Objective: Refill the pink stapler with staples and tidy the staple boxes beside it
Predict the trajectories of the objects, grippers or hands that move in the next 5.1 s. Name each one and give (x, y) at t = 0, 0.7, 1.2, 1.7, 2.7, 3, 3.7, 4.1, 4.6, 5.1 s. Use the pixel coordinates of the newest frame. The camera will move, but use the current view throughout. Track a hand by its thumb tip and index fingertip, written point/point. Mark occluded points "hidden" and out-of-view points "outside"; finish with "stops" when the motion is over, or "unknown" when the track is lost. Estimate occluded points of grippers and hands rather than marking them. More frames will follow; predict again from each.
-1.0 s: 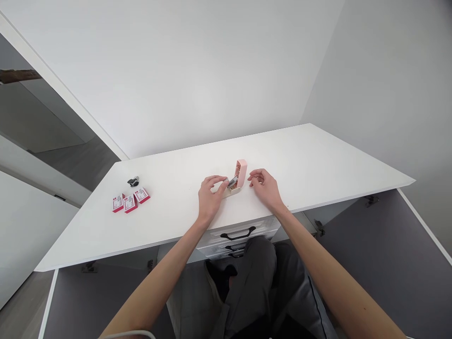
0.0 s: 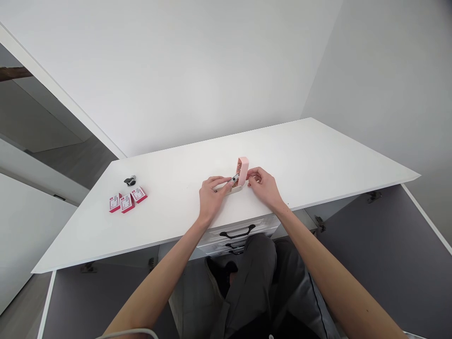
pink stapler: (239, 177) (239, 178) (237, 180) (229, 186) (225, 193) (231, 182) (243, 174) (242, 173) stops
red and white staple box: (139, 195) (139, 195) (139, 195) (139, 195) (139, 195) (139, 195) (140, 195) (200, 185) (233, 180) (232, 182)
left hand: (232, 182)/(231, 180) (232, 184)/(232, 182) (227, 183)/(225, 180) (223, 187)/(223, 185) (210, 209)/(214, 187) (180, 198)/(173, 182) (162, 199)/(146, 188) (206, 200)/(203, 182) (235, 199)/(236, 178) (195, 199)/(197, 186)
right hand: (251, 179)/(246, 176) (251, 169)/(242, 171) (239, 180)/(236, 179) (233, 187)/(228, 183) (229, 196)/(229, 186) (233, 191)/(236, 179) (242, 184)/(247, 174) (237, 181)/(244, 173) (243, 175)/(244, 175) (242, 175)/(244, 175)

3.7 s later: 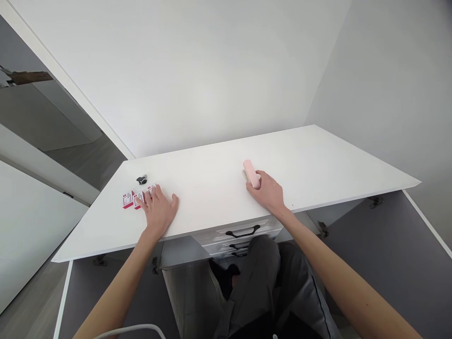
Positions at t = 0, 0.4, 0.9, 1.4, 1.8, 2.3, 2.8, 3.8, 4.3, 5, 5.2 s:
red and white staple box: (153, 191) (210, 184) (242, 179) stops
red and white staple box: (138, 201) (138, 201) (138, 201) (138, 201) (140, 201) (180, 196) (211, 194) (216, 195) (237, 174) (241, 177) (240, 177)
red and white staple box: (128, 200) (128, 200) (128, 200) (128, 200) (146, 197) (170, 193) (199, 187) stops
left hand: (174, 196)/(159, 185) (215, 198)/(212, 181) (243, 198)/(244, 178) (205, 196)/(207, 185) (149, 202)/(138, 192) (182, 204)/(180, 192) (204, 201)/(193, 180) (220, 205)/(222, 187) (247, 186)/(239, 164) (241, 188)/(236, 163) (242, 188)/(237, 163)
right hand: (250, 183)/(254, 174) (245, 180)/(251, 174) (250, 175)/(251, 176) (250, 175)/(250, 176) (254, 173)/(251, 177) (255, 174)/(252, 178) (255, 174)/(253, 177) (255, 174)/(252, 178) (256, 172)/(252, 178) (252, 174)/(251, 173) (252, 174)/(250, 173)

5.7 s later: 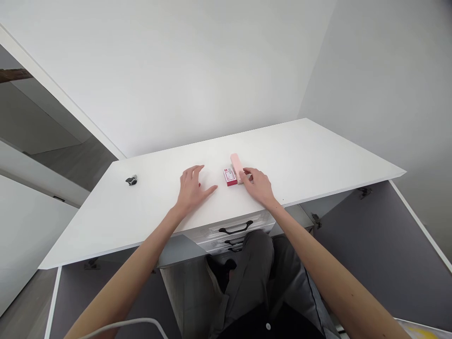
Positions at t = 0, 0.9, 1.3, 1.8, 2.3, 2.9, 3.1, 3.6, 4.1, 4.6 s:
red and white staple box: (202, 181) (226, 172) stops
black binder clips: (131, 180) (131, 180) (131, 180) (131, 180) (133, 181) (140, 180) (148, 180) (191, 173) (219, 167) (226, 164)
left hand: (219, 185)/(210, 165) (231, 182)/(221, 158) (235, 181)/(225, 158) (190, 183)/(186, 172) (141, 184)/(132, 178) (144, 184)/(141, 177) (151, 184)/(148, 176) (193, 178)/(193, 169) (218, 175)/(224, 164) (217, 177)/(223, 161)

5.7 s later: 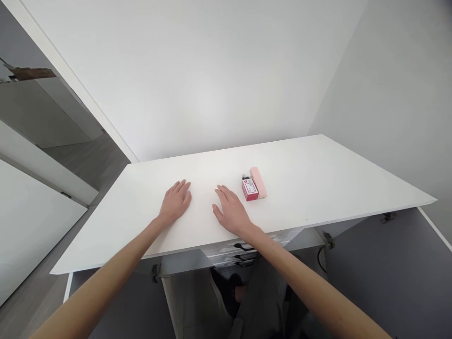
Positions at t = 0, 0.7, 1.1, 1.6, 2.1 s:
pink stapler: (258, 182) (258, 182) (268, 179) (303, 171) (307, 172)
red and white staple box: (251, 198) (251, 198) (262, 195) (296, 185) (300, 187)
red and white staple box: (251, 194) (251, 194) (261, 192) (296, 182) (299, 183)
red and white staple box: (249, 186) (249, 186) (261, 185) (295, 176) (299, 177)
black binder clips: (246, 177) (246, 177) (253, 174) (284, 168) (289, 168)
right hand: (215, 204)/(215, 191) (217, 188)/(226, 178) (229, 185)/(237, 175) (262, 174)/(267, 166) (266, 172)/(272, 165)

